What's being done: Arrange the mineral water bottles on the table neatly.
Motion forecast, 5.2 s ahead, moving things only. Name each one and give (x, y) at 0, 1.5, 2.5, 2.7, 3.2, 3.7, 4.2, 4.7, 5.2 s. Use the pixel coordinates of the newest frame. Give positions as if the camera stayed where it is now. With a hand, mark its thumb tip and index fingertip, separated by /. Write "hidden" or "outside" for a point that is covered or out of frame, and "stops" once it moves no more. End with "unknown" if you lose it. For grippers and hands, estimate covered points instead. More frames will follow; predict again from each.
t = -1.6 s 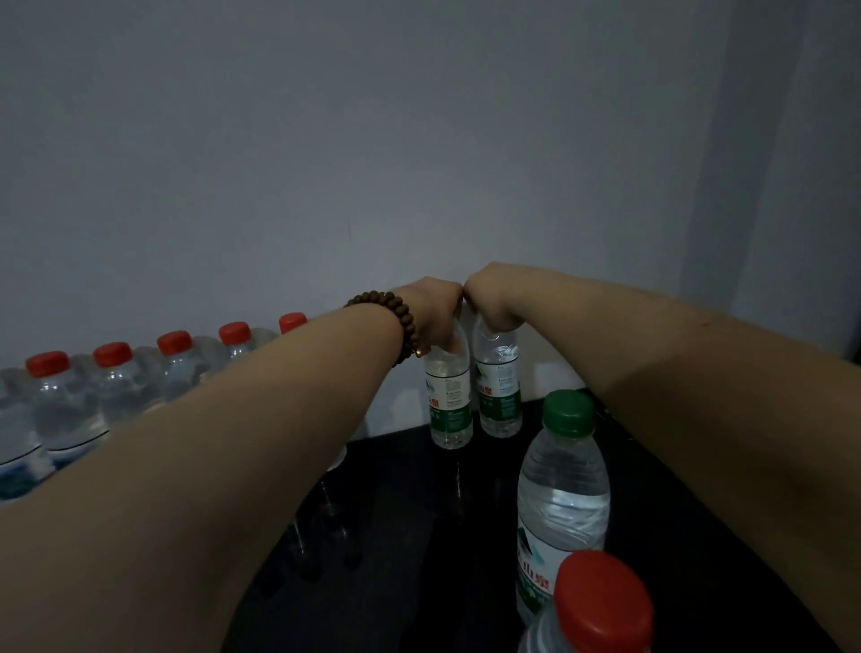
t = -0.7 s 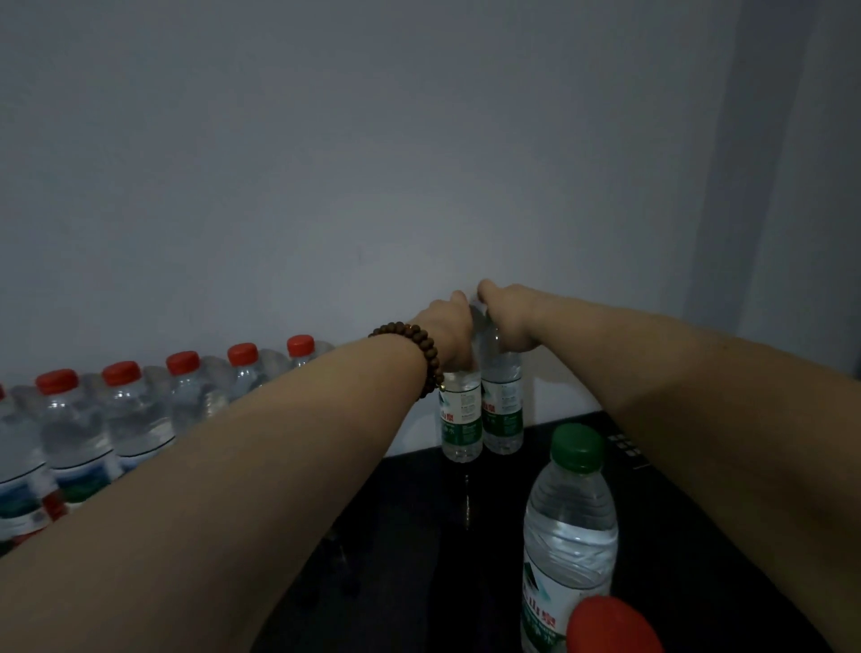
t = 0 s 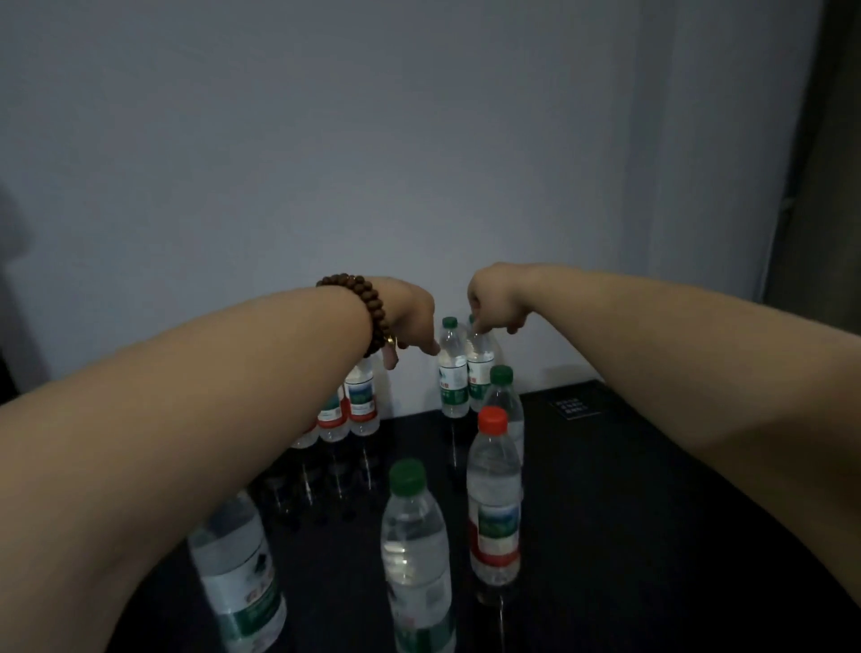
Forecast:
green-capped water bottle: (237, 572) (227, 578) (316, 509) (326, 498) (348, 464) (371, 436) (412, 413) (446, 398) (456, 393)
green-capped water bottle: (417, 565) (412, 595) (390, 519) (389, 505) (390, 461) (410, 422) (458, 394) (507, 361) (504, 352)
left hand: (437, 350)/(407, 342) (202, 534)/(254, 463) (317, 477)/(325, 436) (333, 464)/(340, 422) (357, 428)/(359, 399) (381, 402)/(378, 377) (422, 381)/(419, 361) (455, 370)/(452, 353) (467, 364)/(464, 346)
right hand: (476, 332)/(492, 322) (414, 540)/(391, 484) (396, 463)/(389, 431) (399, 449)/(389, 418) (408, 422)/(405, 398) (434, 394)/(427, 374) (474, 376)/(468, 355) (519, 358)/(514, 338) (517, 340)/(504, 328)

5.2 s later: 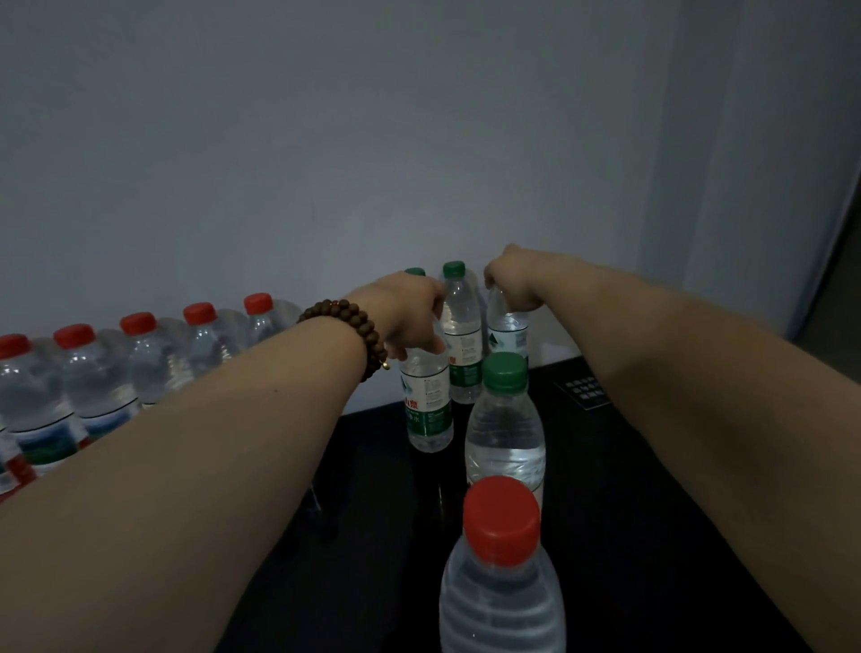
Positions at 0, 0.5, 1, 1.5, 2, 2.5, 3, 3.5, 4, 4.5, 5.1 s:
green-capped water bottle: (426, 385) (432, 381) (455, 369) (503, 354) (522, 335) (534, 315) stops
green-capped water bottle: (506, 444) (506, 444) (506, 444) (506, 444) (506, 444) (506, 444) (506, 444) (506, 444) (516, 471) (498, 445) (411, 406)
red-capped water bottle: (502, 606) (502, 606) (502, 606) (502, 606) (502, 606) (502, 606) (502, 606) (502, 606) (493, 616) (438, 536) (348, 409)
left hand: (441, 340)/(436, 313) (448, 337)/(442, 311) (473, 333)/(468, 309) (524, 324)/(515, 299) (541, 319)/(525, 255) (575, 332)/(536, 341) (588, 369)/(537, 366) (543, 325)/(441, 348) (559, 638)/(499, 535) (493, 567)/(426, 460) (374, 407)/(332, 356)
right hand: (515, 300)/(494, 282) (505, 302)/(478, 276) (502, 409)/(505, 385) (487, 409)/(516, 380) (508, 389)/(536, 384) (523, 370)/(550, 365) (532, 378)/(550, 377) (542, 334)/(536, 334) (477, 446)/(511, 393) (472, 597)/(518, 532) (394, 497)/(427, 470)

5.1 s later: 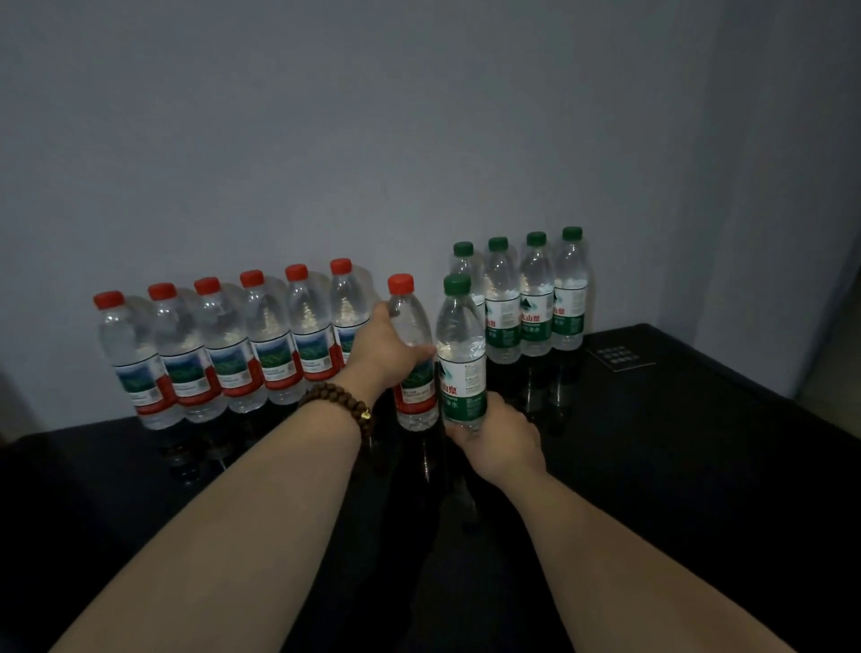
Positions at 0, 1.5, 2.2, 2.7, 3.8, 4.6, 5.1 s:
green-capped water bottle: (461, 355) (432, 316) (427, 308) stops
red-capped water bottle: (410, 354) (393, 324) (391, 319) stops
left hand: (435, 348)/(401, 308) (408, 382)/(393, 386) (404, 363)/(397, 384) (393, 370)/(394, 379) (401, 377)/(400, 379) (157, 443)/(135, 427) (159, 415)/(130, 400)
right hand: (448, 422)/(474, 406) (428, 375)/(456, 362) (419, 365)/(429, 369) (421, 366)/(426, 370) (431, 364)/(438, 367) (191, 452)/(191, 431) (178, 415)/(193, 413)

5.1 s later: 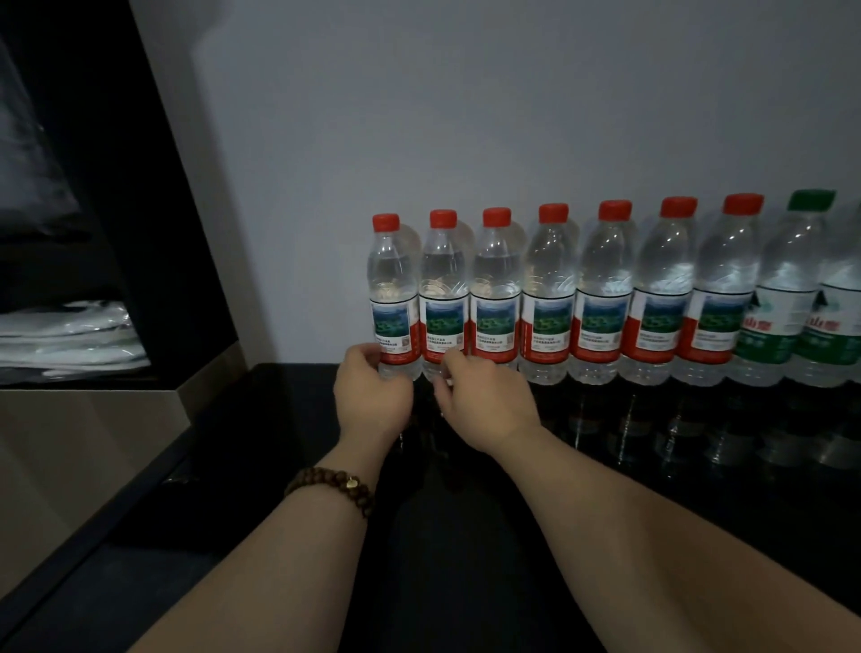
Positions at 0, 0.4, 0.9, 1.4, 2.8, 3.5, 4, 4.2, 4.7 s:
left hand: (407, 368)/(377, 345) (419, 361)/(407, 342) (390, 371)/(380, 343) (394, 373)/(408, 335) (388, 372)/(376, 337) (414, 362)/(418, 333) (439, 390)/(432, 334) (436, 386)/(429, 330) (436, 384)/(421, 324)
right hand: (437, 373)/(449, 374) (432, 380)/(428, 364) (430, 384)/(416, 359) (413, 398)/(408, 345) (424, 385)/(414, 340) (472, 350)/(460, 350) (466, 354)/(460, 330) (466, 353)/(458, 330) (464, 347)/(457, 318)

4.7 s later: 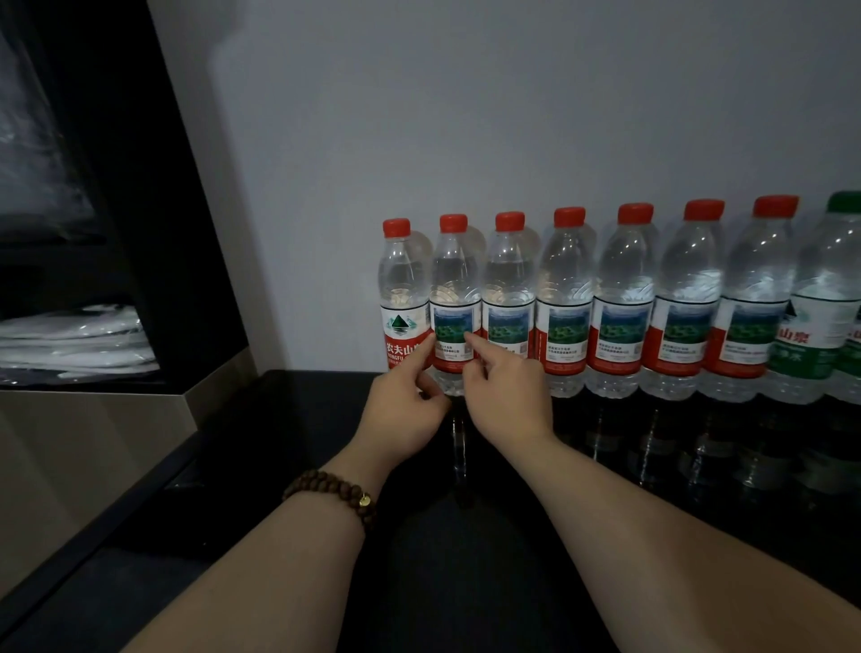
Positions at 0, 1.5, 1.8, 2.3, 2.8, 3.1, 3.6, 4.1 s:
left hand: (445, 393)/(430, 331) (451, 394)/(430, 325) (450, 402)/(433, 328) (455, 405)/(429, 324) (452, 393)/(420, 322) (449, 392)/(420, 332) (444, 384)/(425, 335) (400, 367)/(378, 357)
right hand: (474, 355)/(467, 326) (469, 362)/(471, 323) (469, 370)/(471, 332) (470, 369)/(469, 338) (467, 370)/(463, 343) (462, 377)/(461, 346) (466, 380)/(457, 371) (458, 381)/(459, 383)

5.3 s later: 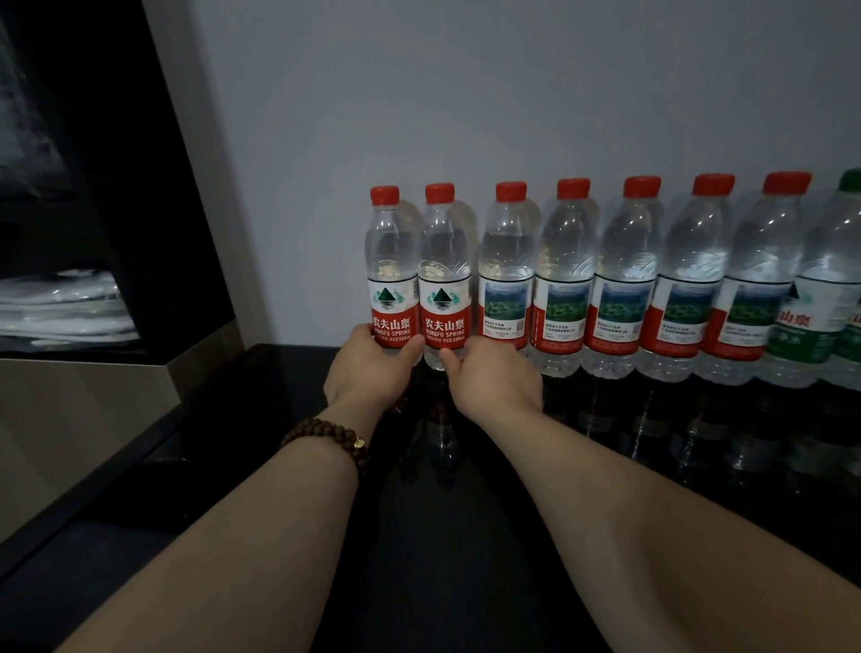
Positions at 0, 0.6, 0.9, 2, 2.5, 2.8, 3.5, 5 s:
left hand: (420, 332)/(383, 329) (409, 336)/(369, 328) (411, 336)/(372, 328) (513, 383)/(501, 313) (494, 369)/(483, 316) (491, 370)/(480, 314) (486, 363)/(473, 314) (490, 365)/(487, 335)
right hand: (447, 345)/(467, 359) (445, 347)/(466, 350) (452, 347)/(463, 362) (527, 350)/(516, 329) (523, 356)/(511, 330) (522, 354)/(515, 324) (520, 354)/(513, 322) (529, 353)/(521, 328)

